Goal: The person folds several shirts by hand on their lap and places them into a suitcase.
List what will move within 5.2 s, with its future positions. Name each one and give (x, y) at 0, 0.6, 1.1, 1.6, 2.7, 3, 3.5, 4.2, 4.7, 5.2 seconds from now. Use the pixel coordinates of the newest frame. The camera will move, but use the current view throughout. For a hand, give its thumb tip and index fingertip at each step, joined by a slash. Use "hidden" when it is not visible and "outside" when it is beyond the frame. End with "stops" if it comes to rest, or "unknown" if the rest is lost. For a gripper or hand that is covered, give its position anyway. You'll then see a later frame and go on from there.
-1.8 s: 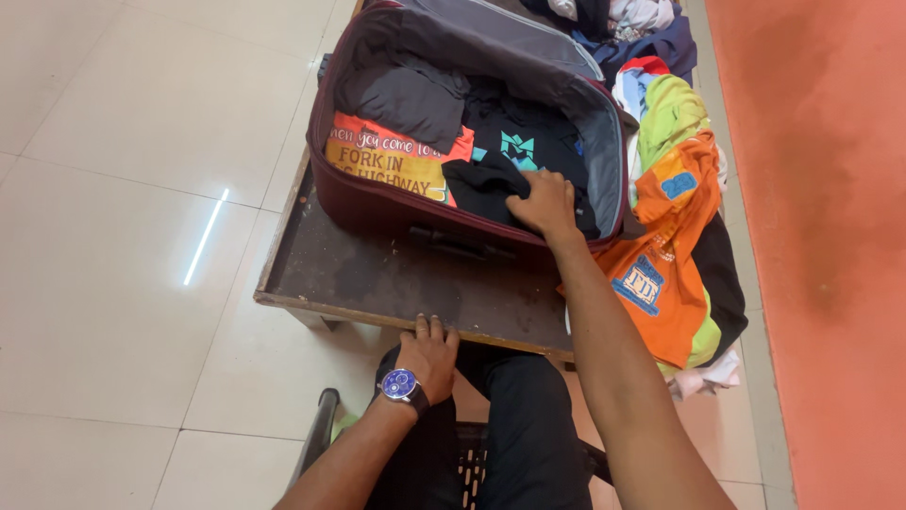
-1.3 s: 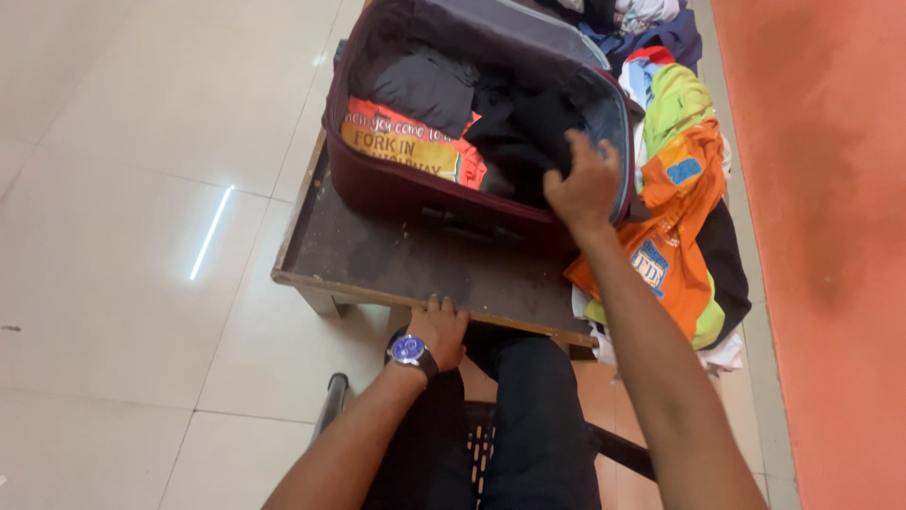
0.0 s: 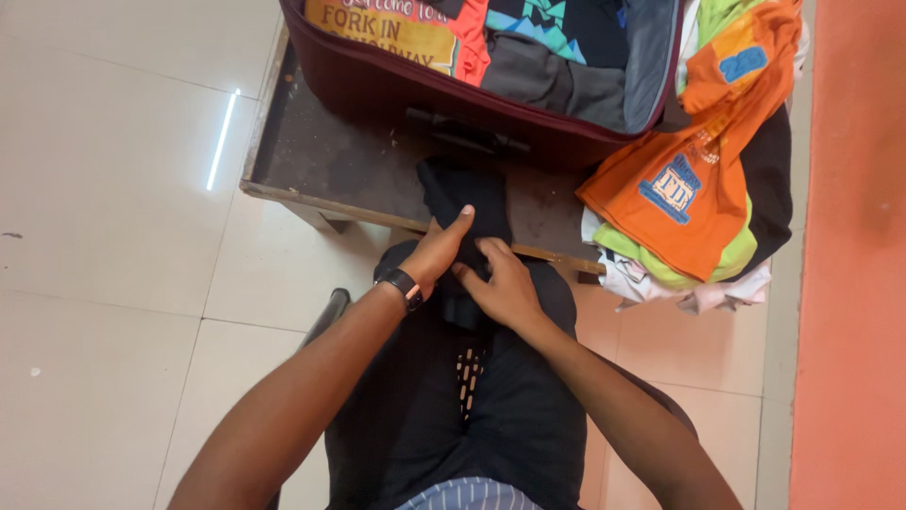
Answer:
black long-sleeved shirt: (470, 227) (486, 236) (479, 231) (466, 244) (466, 232) (473, 241) (473, 249) (503, 238) (519, 253) (495, 250)
left hand: (467, 208)/(453, 215) (468, 248)/(453, 202) (419, 208)/(408, 159) (391, 241)/(379, 174) (452, 269)/(461, 246) (438, 280)/(446, 267) (488, 200)/(449, 176) (672, 200)/(666, 168) (476, 211)/(471, 193) (425, 225)/(426, 188)
right hand: (454, 269)/(471, 244) (519, 230)/(506, 233) (549, 232)/(551, 200) (535, 265)/(537, 222) (493, 292)/(495, 252) (505, 275)/(507, 266) (535, 257)/(534, 237) (669, 285)/(668, 266) (661, 237)/(667, 240) (547, 260)/(530, 243)

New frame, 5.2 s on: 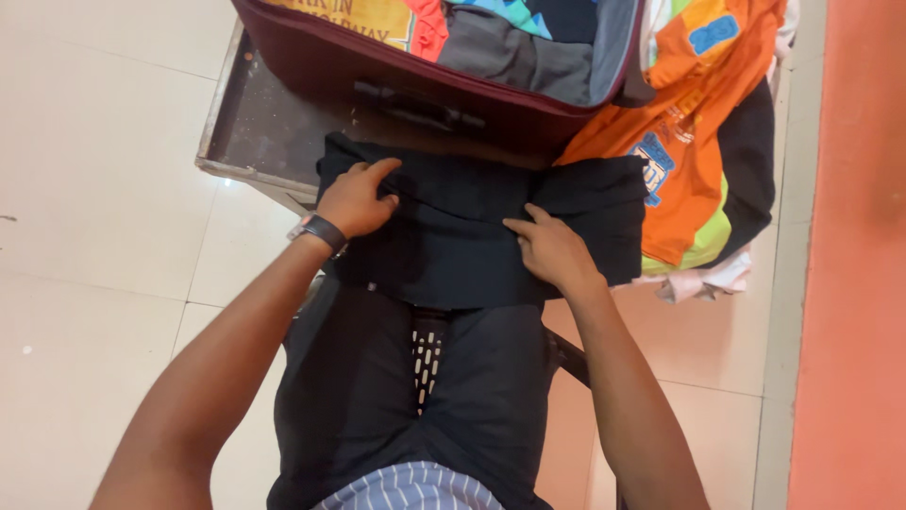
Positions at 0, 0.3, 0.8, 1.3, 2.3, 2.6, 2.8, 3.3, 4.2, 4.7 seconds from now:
black long-sleeved shirt: (467, 227) (471, 227) (470, 254) (464, 243) (463, 236) (461, 240) (463, 230) (460, 225) (469, 198) (461, 216)
left hand: (394, 200)/(397, 163) (405, 203)/(405, 180) (454, 172)/(463, 195) (381, 138)/(380, 148) unknown
right hand: (522, 238)/(506, 221) (533, 231)/(524, 213) (509, 235)/(491, 211) (522, 253)/(521, 221) (520, 255)/(521, 220) (534, 237)/(536, 204) (570, 208)/(589, 177) (612, 199)/(630, 200) (630, 156)/(640, 131) (597, 243)/(607, 229)

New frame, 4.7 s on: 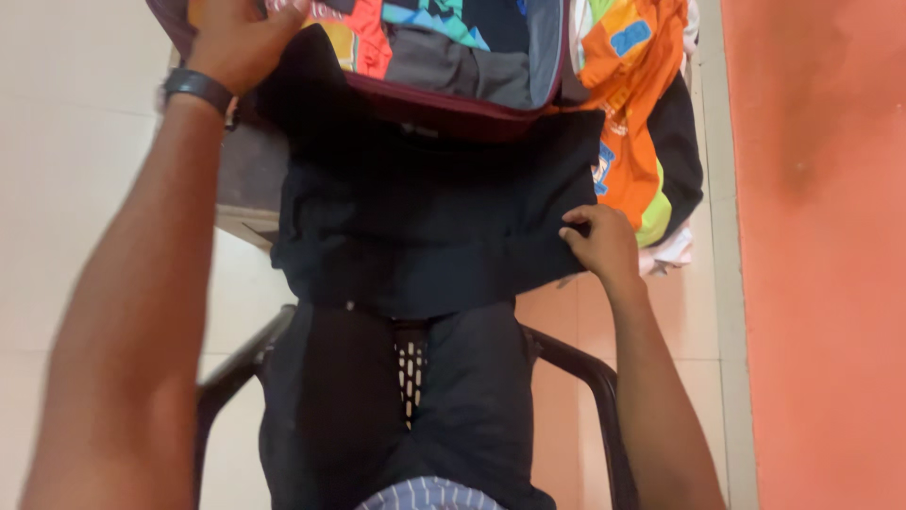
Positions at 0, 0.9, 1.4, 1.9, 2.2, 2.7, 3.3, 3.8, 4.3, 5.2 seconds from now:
black long-sleeved shirt: (432, 220) (446, 205) (443, 204) (447, 209) (450, 216) (449, 227) (448, 222) (474, 227) (433, 257) (457, 284)
left hand: (306, 7)/(298, 3) (410, 333)/(436, 321) (421, 498)/(487, 485) (408, 310)/(414, 293) (405, 312)/(414, 301) (379, 276)/(366, 259) (372, 264)/(369, 246) (398, 271)/(426, 239) (395, 259)/(414, 237) (407, 325)/(420, 322)
right hand: (562, 231)/(569, 217) (488, 331)/(477, 325) (524, 247)/(524, 222) (548, 262)/(536, 245) (570, 267)/(580, 252) (547, 293)/(543, 264) (413, 311)/(408, 287) (422, 277)/(415, 275) (432, 345)/(399, 331) (516, 251)/(505, 222)

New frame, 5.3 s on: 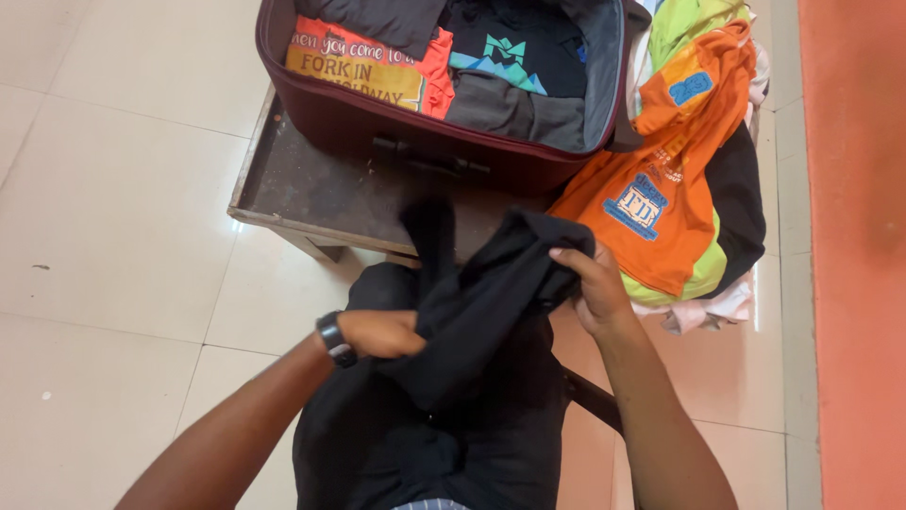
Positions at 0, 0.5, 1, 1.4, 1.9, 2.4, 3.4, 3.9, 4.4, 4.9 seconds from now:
black long-sleeved shirt: (481, 302) (475, 250) (475, 268) (457, 268) (458, 301) (460, 303) (469, 274) (670, 266) (886, 294) (675, 94)
left hand: (422, 345)/(448, 339) (375, 221)/(387, 195) (384, 263)/(408, 237) (374, 230)/(401, 220) (464, 351)/(471, 270) (486, 350)/(493, 301) (489, 333)/(440, 241) (497, 357)/(502, 328) (441, 286)/(440, 287) (446, 299)/(442, 292)
right hand: (554, 258)/(548, 235) (593, 237)/(587, 217) (598, 236)/(600, 214) (563, 243)/(564, 237) (481, 349)/(489, 338) (500, 306)/(498, 284) (487, 287)/(506, 236) (741, 226)/(818, 187) outside (623, 195)/(650, 147)

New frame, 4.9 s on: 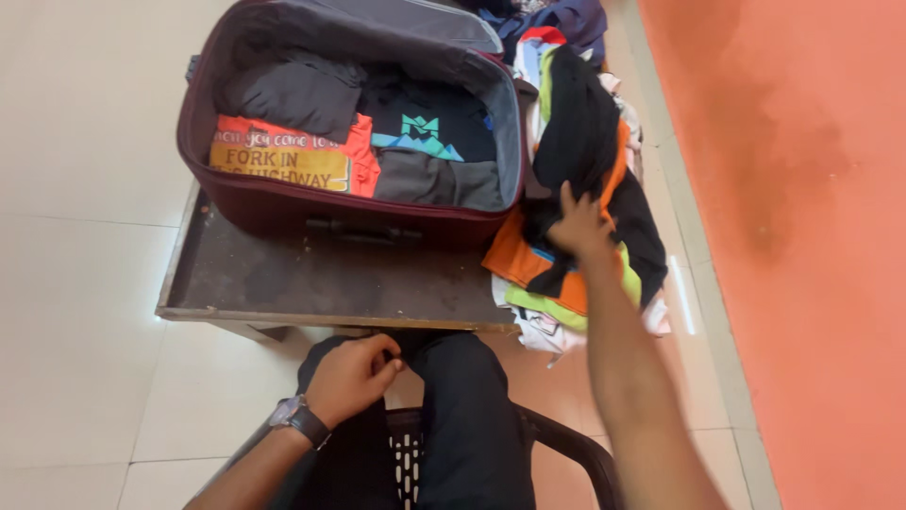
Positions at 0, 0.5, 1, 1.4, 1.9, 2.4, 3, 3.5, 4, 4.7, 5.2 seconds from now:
black long-sleeved shirt: (573, 142) (583, 158) stops
dark gray shirt: (293, 93) (293, 93) (293, 93) (293, 93) (293, 93) (293, 93) (293, 93) (311, 76) (369, 166) (396, 341) (369, 309)
left hand: (397, 361)/(392, 354) (387, 370)/(388, 352) (378, 345)/(361, 294) (417, 207)/(397, 157) (415, 232)/(382, 218) (410, 229)/(394, 221) (405, 225)/(399, 233) (405, 226)/(400, 234) (411, 234)/(399, 215) (307, 293)/(375, 288) (301, 268)/(342, 276)
right hand: (549, 230)/(564, 185) (514, 262)/(547, 235) (501, 293)/(536, 250) (506, 298)/(532, 256) (514, 289)/(537, 257) (510, 261)/(535, 227) (330, 139)/(334, 91) (375, 88)/(369, 70) (424, 104)/(411, 103) (472, 308)/(455, 306) (440, 333)/(428, 316)

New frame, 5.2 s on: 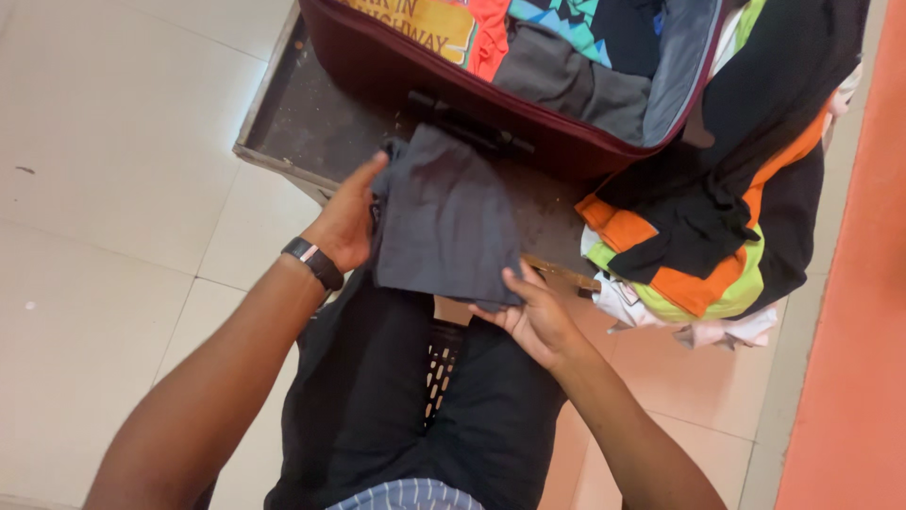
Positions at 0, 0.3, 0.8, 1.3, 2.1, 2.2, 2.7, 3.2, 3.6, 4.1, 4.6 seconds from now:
dark gray shirt: (446, 220) (449, 229) (434, 230) (432, 227) (449, 239) (458, 240) (478, 241) (474, 236) (477, 232) (486, 245) (481, 247)
left hand: (386, 149)/(423, 173) (427, 241)/(397, 158) (374, 216)/(372, 176) (406, 238)/(367, 202) (485, 367)/(533, 308) (487, 345)/(524, 321) (410, 247)/(384, 213) (403, 238)/(405, 198) (389, 226)/(396, 196) (490, 217)/(460, 196) (555, 193)/(539, 172)
right hand: (510, 269)/(499, 247) (494, 283)/(504, 249) (477, 303)/(496, 258) (472, 302)/(491, 249) (527, 255)/(518, 247) (535, 251)/(529, 242) (585, 271)/(612, 241) (478, 293)/(507, 240) (487, 296)/(502, 251) (535, 271)/(534, 247) (580, 278)/(572, 256)

